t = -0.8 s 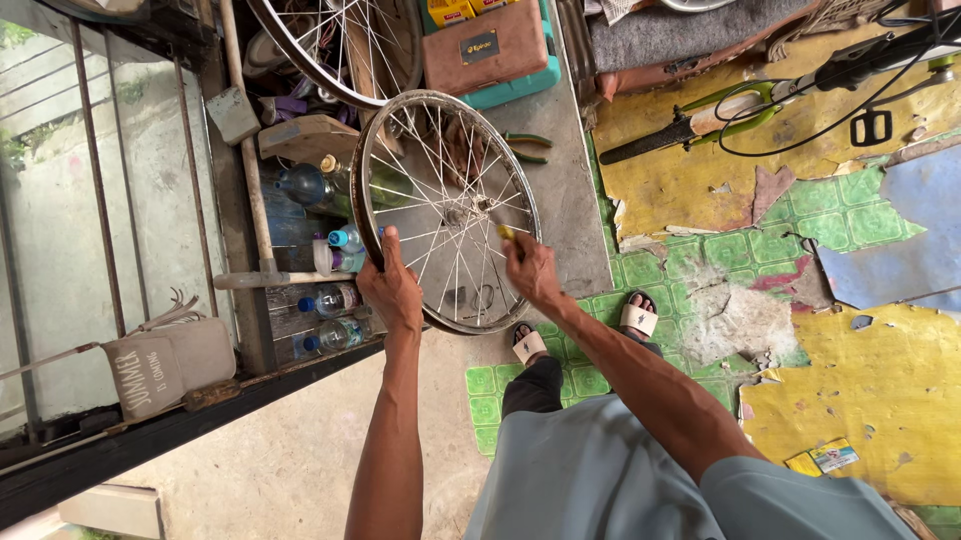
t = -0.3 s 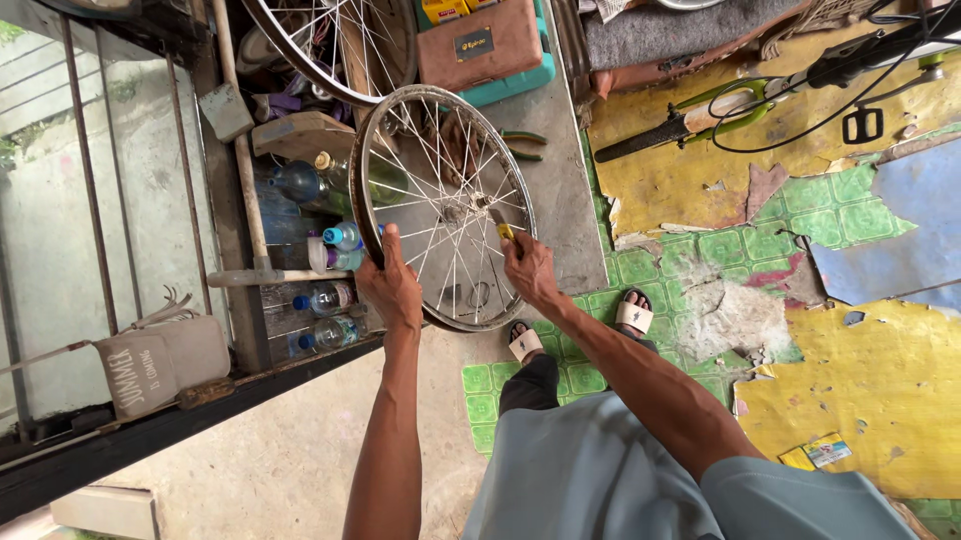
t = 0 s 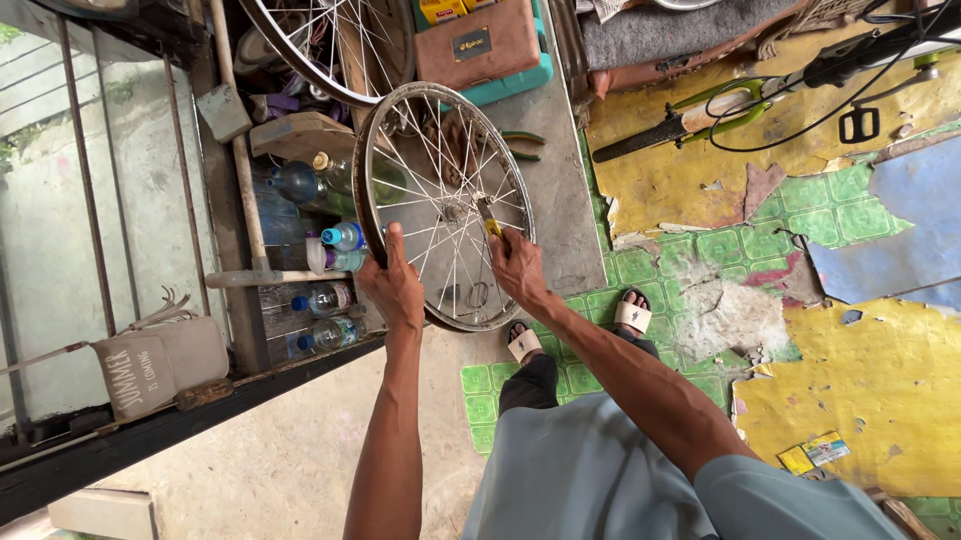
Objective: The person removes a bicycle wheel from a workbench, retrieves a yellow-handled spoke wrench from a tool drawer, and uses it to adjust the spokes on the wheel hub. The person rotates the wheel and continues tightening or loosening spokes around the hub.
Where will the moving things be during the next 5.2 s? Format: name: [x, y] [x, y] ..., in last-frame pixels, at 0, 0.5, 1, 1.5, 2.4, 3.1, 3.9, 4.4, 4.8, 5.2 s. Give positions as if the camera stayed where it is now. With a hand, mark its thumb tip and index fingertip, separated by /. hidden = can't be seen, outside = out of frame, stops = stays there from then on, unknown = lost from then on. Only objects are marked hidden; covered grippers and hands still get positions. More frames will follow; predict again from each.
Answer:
silver spoked bicycle wheel without tire: [444, 207] [445, 206] [445, 207] [446, 207] [446, 208] [443, 209] [438, 242] [461, 268] [463, 257] [461, 252]
yellow-handled hand tool: [493, 226] [499, 230] [501, 224] [496, 222] [491, 229] [486, 246] [560, 245] [579, 232] [573, 225] [554, 261]
left hand: [393, 226]/[406, 260] [393, 227]/[410, 259] [396, 228]/[409, 265] [401, 229]/[416, 253] [398, 227]/[411, 260] [389, 228]/[404, 263] [402, 305]/[400, 290] [386, 295]/[398, 292] [385, 277]/[402, 287] [381, 259]/[394, 273]
right hand: [495, 237]/[503, 249] [499, 241]/[504, 253] [498, 237]/[500, 248] [498, 232]/[500, 247] [494, 243]/[497, 256] [491, 256]/[495, 267] [555, 239]/[559, 237] [571, 227]/[579, 221] [564, 228]/[579, 220] [546, 261]/[559, 249]

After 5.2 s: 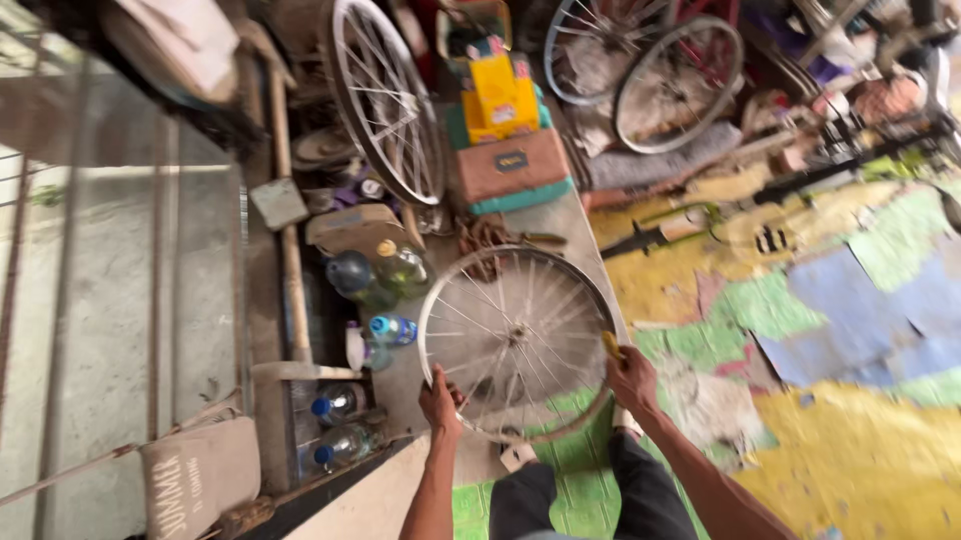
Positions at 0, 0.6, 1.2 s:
yellow-handled hand tool: [611, 347] [618, 272] [605, 258]
left hand: [437, 352]/[445, 368] [503, 405]/[460, 411] [510, 420]/[449, 408]
right hand: [606, 347]/[612, 336] [625, 269]/[621, 262] [605, 252]/[611, 232]

